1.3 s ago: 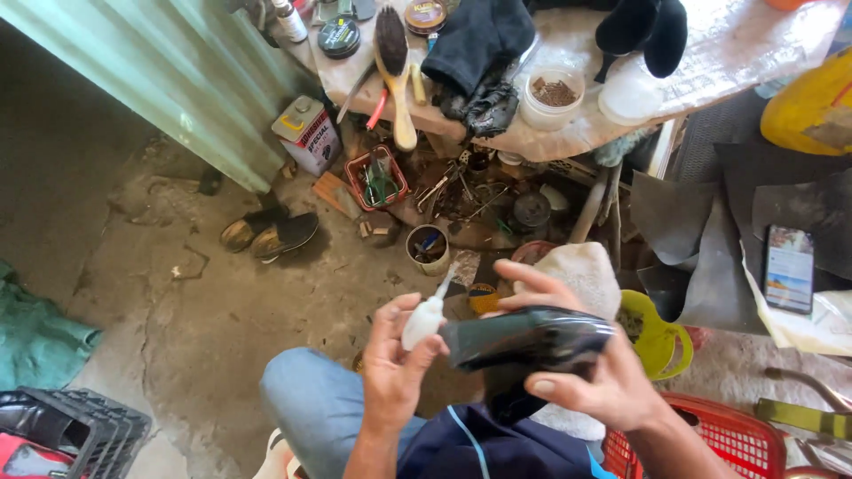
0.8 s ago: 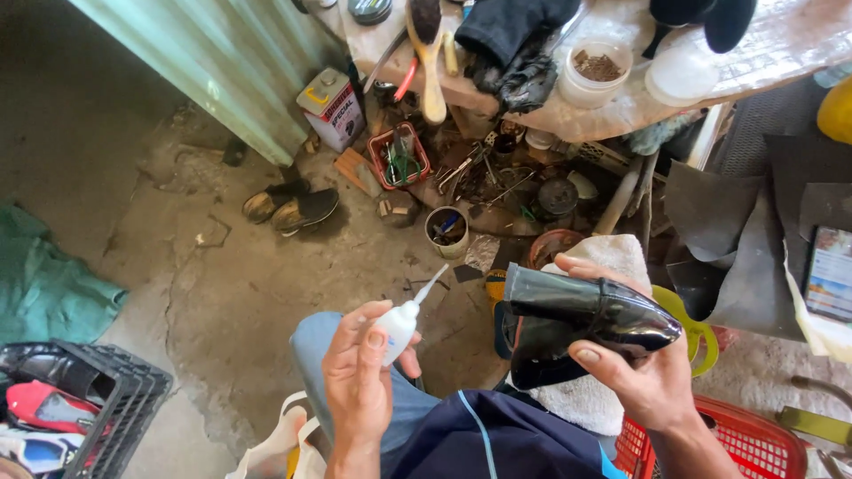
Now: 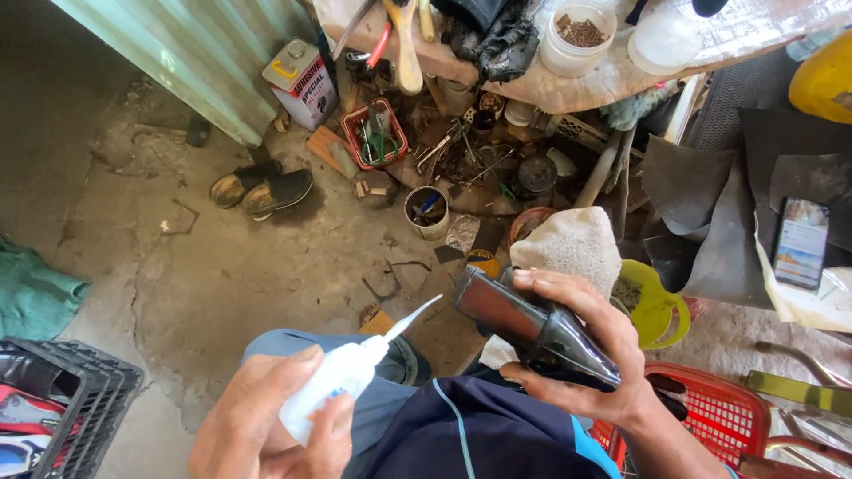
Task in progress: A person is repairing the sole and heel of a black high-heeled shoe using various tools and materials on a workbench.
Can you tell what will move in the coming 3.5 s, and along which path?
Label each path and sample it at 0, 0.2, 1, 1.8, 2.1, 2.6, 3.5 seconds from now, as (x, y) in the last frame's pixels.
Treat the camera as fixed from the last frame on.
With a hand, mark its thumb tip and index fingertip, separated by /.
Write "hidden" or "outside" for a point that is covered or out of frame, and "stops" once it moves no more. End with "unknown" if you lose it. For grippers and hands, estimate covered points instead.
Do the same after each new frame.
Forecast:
black glossy high-heeled shoe: (543, 333) (550, 335) (562, 341) (566, 336) (536, 341) (493, 322) (481, 227)
small white glue bottle: (334, 383) (353, 394) (387, 391) (388, 381) (346, 274) (474, 263) (479, 185)
left hand: (337, 386)/(308, 355) (355, 390)/(335, 357) (393, 384)/(373, 353) (394, 375)/(372, 343) (341, 298)/(332, 255) (464, 285)/(464, 251) (490, 35)/(486, 15)
right hand: (508, 376)/(538, 284) (520, 381)/(546, 296) (539, 387)/(559, 304) (540, 382)/(563, 297) (526, 387)/(519, 301) (504, 360)/(470, 292) (479, 243)/(464, 209)

